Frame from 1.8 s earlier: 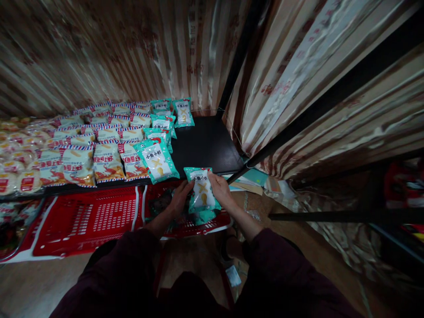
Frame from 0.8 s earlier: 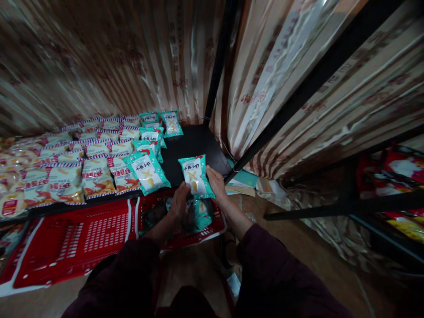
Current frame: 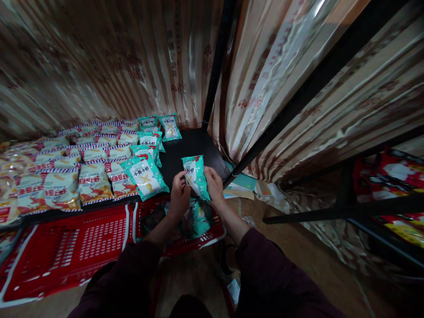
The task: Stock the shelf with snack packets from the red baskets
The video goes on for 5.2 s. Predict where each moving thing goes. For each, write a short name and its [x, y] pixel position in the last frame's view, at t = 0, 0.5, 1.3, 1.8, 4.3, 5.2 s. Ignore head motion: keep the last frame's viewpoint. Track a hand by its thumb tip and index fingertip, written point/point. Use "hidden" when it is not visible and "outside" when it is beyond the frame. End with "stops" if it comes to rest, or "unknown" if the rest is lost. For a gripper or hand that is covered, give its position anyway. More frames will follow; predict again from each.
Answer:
teal and white snack packet: [195, 178] [187, 174] [184, 173] [181, 168] [185, 149] [185, 145]
left hand: [192, 185]/[187, 173] [186, 179]/[187, 170] [188, 189]/[185, 179] [189, 186]/[185, 176] [182, 163]/[180, 153] [184, 163]/[182, 150]
right hand: [205, 168]/[201, 171] [200, 171]/[195, 167] [194, 170]/[194, 162] [191, 166]/[191, 160] [191, 162]/[192, 150] [193, 157]/[189, 153]

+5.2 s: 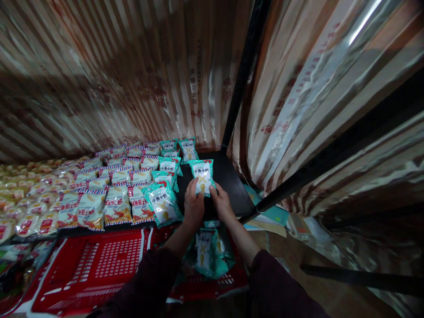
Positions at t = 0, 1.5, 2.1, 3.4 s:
teal and white snack packet: [203, 177] [190, 157] [189, 156] [188, 163]
left hand: [201, 193]/[199, 178] [195, 169]/[189, 163] [195, 164]/[189, 163] [201, 213]/[201, 205]
right hand: [210, 186]/[207, 181] [199, 164]/[199, 159] [197, 164]/[197, 157] [203, 214]/[197, 202]

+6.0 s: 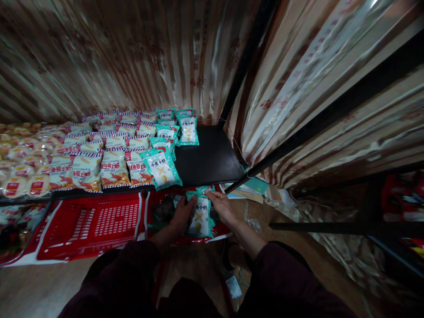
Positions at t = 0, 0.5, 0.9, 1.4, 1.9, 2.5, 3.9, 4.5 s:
teal and white snack packet: [200, 215] [205, 215] [210, 197] [207, 183] [207, 172] [210, 167] [204, 171] [204, 173]
left hand: [197, 197]/[195, 197] [192, 190]/[194, 194] unknown
right hand: [206, 190]/[208, 201] [210, 186]/[212, 197] [220, 173]/[221, 184] [222, 167]/[215, 174] [217, 172]/[212, 164] [215, 179]/[220, 159] [218, 177]/[214, 163] [216, 173]/[214, 166]

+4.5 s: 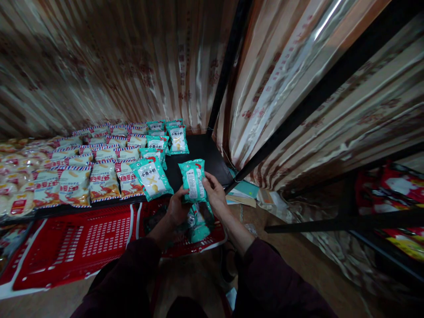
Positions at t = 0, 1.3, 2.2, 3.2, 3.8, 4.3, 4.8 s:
teal and white snack packet: [193, 180] [192, 176] [194, 172] [190, 161] [184, 150] stops
left hand: [194, 202]/[191, 193] [198, 194]/[194, 183] [192, 186]/[190, 173] [184, 177]/[190, 164] [183, 162]/[185, 152] [182, 160]/[182, 150] [182, 163]/[181, 150]
right hand: [204, 179]/[202, 173] [204, 183]/[198, 173] [210, 178]/[200, 173] [194, 168]/[195, 162] [188, 156]/[189, 153] [186, 155]/[186, 150] [191, 138]/[191, 136]

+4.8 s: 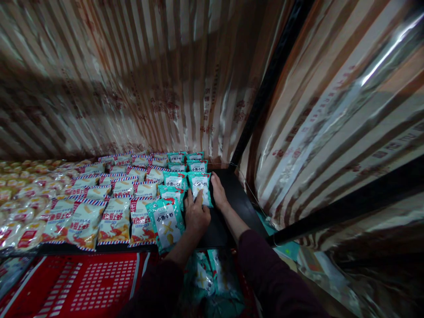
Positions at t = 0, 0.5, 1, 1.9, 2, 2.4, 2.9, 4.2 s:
left hand: [202, 206]/[201, 190] [201, 206]/[200, 190] [203, 207]/[199, 189] [209, 224]/[207, 206] [209, 238]/[211, 221] [202, 289]/[205, 270] [167, 281]/[169, 267] [176, 272]/[172, 254]
right hand: [213, 177]/[212, 172] [204, 170]/[203, 166] unknown

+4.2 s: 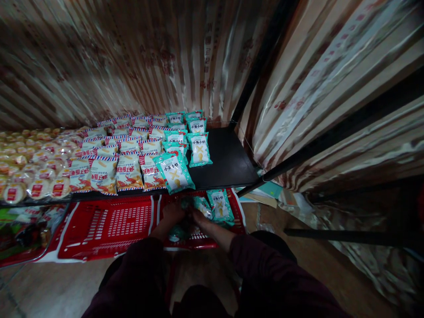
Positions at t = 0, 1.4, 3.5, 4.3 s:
teal and white snack packet: [202, 208] [197, 216] [197, 214] [205, 212]
left hand: [185, 208]/[181, 198] [196, 207]/[197, 208] unknown

